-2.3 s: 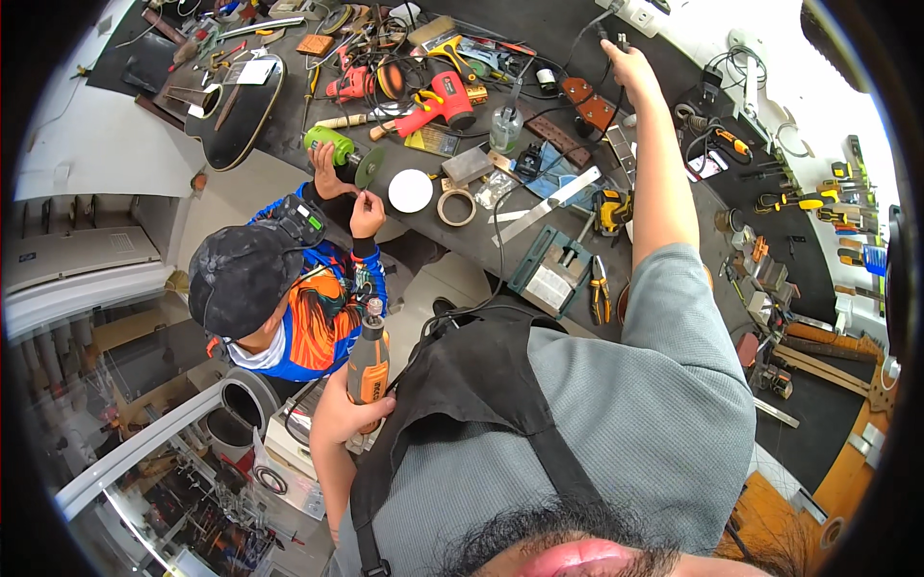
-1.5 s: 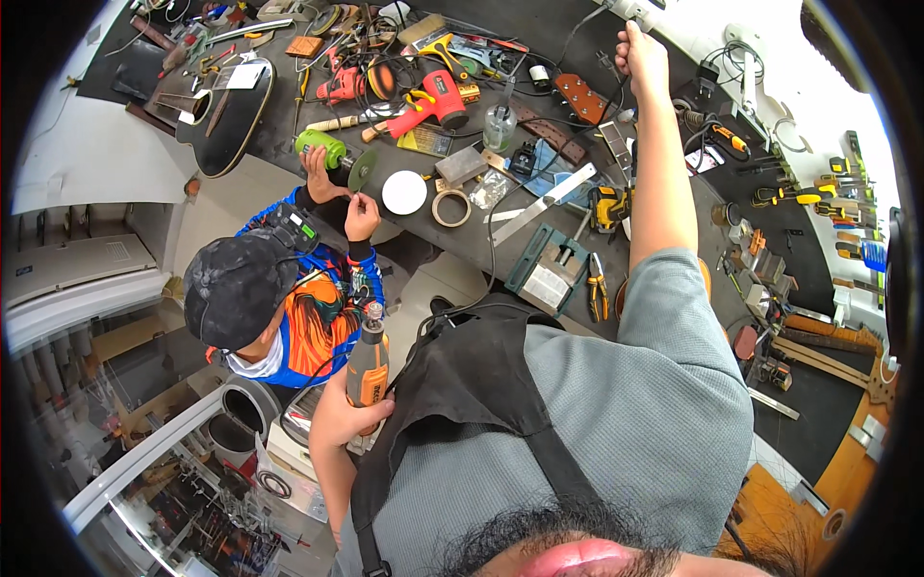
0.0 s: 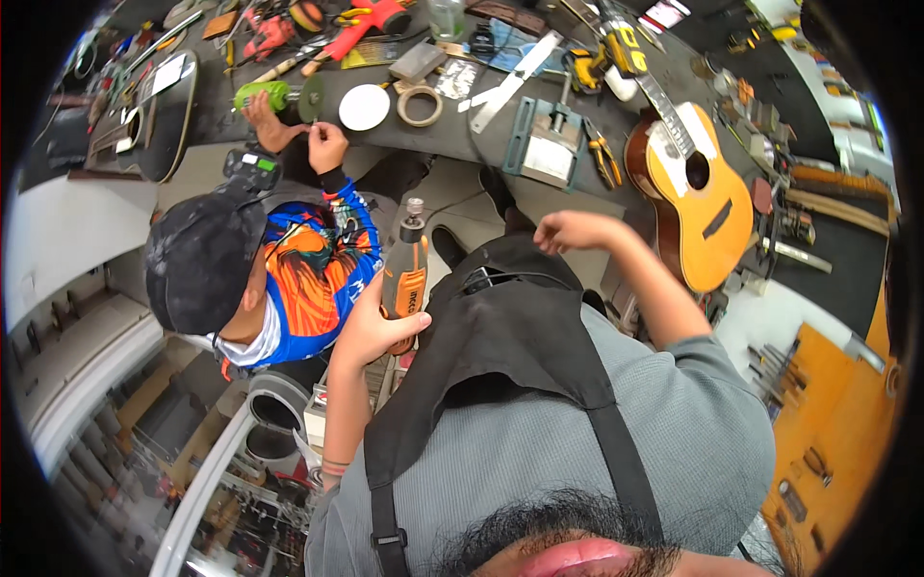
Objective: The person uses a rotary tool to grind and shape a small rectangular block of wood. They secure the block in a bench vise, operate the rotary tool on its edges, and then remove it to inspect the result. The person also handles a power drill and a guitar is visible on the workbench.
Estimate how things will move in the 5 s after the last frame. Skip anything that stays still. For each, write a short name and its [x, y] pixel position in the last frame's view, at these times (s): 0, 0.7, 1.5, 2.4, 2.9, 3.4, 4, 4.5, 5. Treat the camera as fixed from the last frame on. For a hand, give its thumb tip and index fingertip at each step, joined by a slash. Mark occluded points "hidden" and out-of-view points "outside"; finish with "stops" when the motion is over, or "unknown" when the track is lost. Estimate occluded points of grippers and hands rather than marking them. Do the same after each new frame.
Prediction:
orange and grey rotary tool: [406, 281] [483, 242] [451, 241] [486, 240] [496, 255] [513, 255] [520, 242] [522, 266] [524, 229]
yellow and black pliers: [601, 151] [601, 151] [601, 151] [598, 147] [626, 207] [559, 240] [559, 239] [559, 248] [557, 232]
small sanding drum bit: [414, 208] [495, 225] [460, 224] [493, 199] [510, 212] [534, 220] [538, 214] [546, 232] [542, 208]
left hand: [426, 320]/[411, 269] [494, 251]/[476, 231] [462, 251]/[451, 228] [495, 232]/[492, 216] [508, 242]/[508, 232] [528, 249]/[524, 242] [530, 241]/[521, 223] [532, 252]/[537, 255] [532, 234]/[523, 217]
right hand: [552, 244]/[537, 242] [519, 307]/[517, 298] [504, 276]/[502, 272] [594, 165]/[606, 162] [640, 215]/[625, 216] [562, 257]/[568, 249] [556, 253]/[566, 245] [553, 263]/[565, 252] [554, 245]/[561, 240]

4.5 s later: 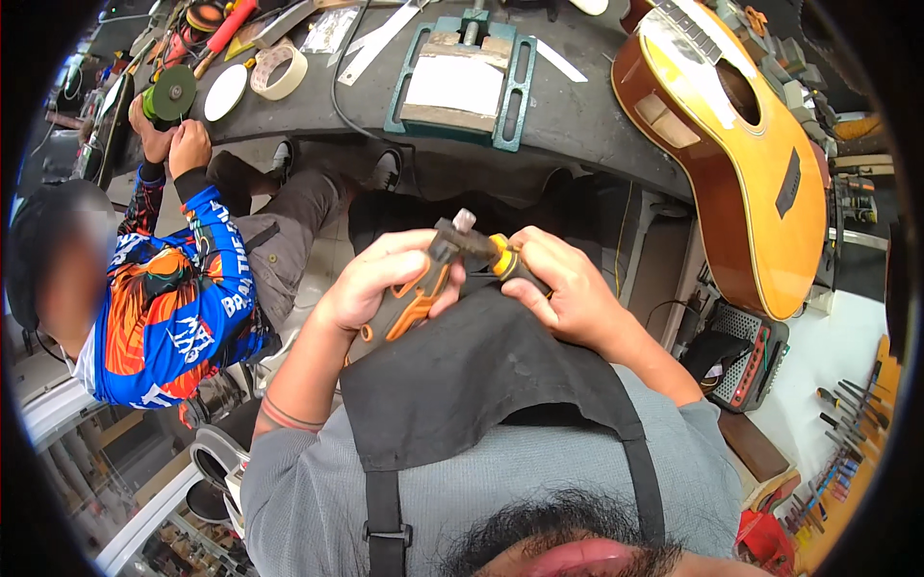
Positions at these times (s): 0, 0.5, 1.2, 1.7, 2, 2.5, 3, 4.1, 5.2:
orange and grey rotary tool: [413, 294] [442, 232] [405, 299] [421, 320] [420, 278] [475, 286] [486, 292] [533, 272] [517, 250]
yellow and black pliers: [502, 257] [504, 229] [505, 246] [540, 208] [579, 98] stops
small sanding drum bit: [463, 219] [474, 190] [470, 209] [502, 247] [494, 201] hidden hidden hidden [807, 66]
left hand: [419, 258]/[459, 275] [456, 239]/[442, 210] [414, 238]/[461, 275] [438, 278]/[478, 308] [467, 244]/[470, 246] [486, 302]/[482, 276] [499, 312]/[499, 291] [546, 293]/[528, 273] [535, 265]/[524, 249]
right hand: [497, 291]/[523, 269] [502, 257]/[521, 252] [498, 283]/[519, 259] [524, 232]/[534, 213] [566, 130]/[596, 122] [511, 268]/[528, 271] [541, 301]/[555, 293] [762, 331]/[757, 325] [821, 77]/[825, 96]

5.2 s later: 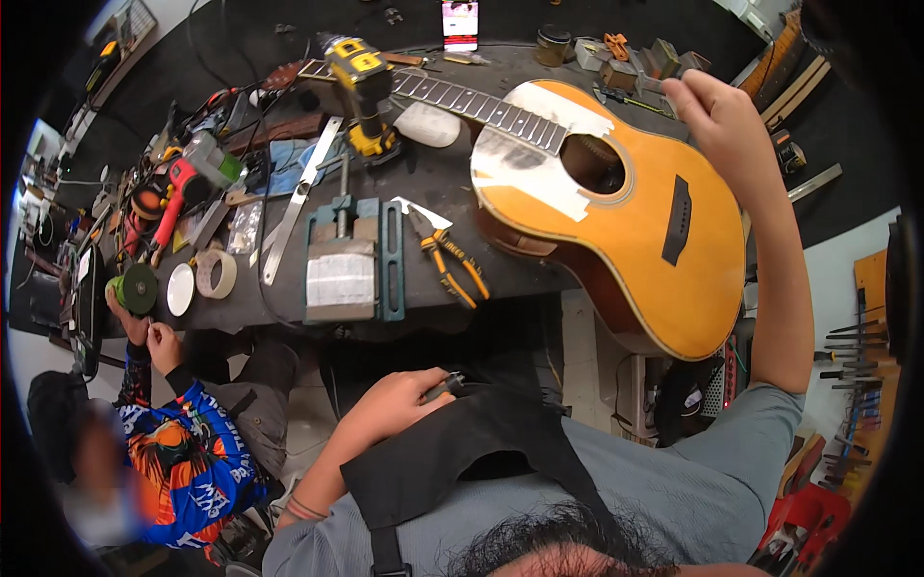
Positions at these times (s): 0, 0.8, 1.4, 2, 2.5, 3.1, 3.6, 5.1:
orange and grey rotary tool: [437, 389] [347, 436] [325, 419] [381, 406] [371, 413] [377, 406] [398, 420] [422, 432]
thin cutting disc bit: hidden hidden [307, 317] [391, 357] [380, 365] [387, 369] hidden hidden
left hand: [453, 399]/[446, 384] [359, 444]/[348, 408] [335, 423]/[326, 375] [400, 411]/[391, 365] [392, 418]/[378, 373] [395, 413]/[386, 377] [416, 430]/[406, 402] [436, 444]/[428, 418]
right hand: [667, 89]/[682, 102] [309, 177]/[308, 163] [288, 301]/[292, 292] [391, 358]/[393, 341] [381, 366]/[380, 350] [402, 384]/[385, 365] [436, 403]/[419, 398] [453, 414]/[442, 411]

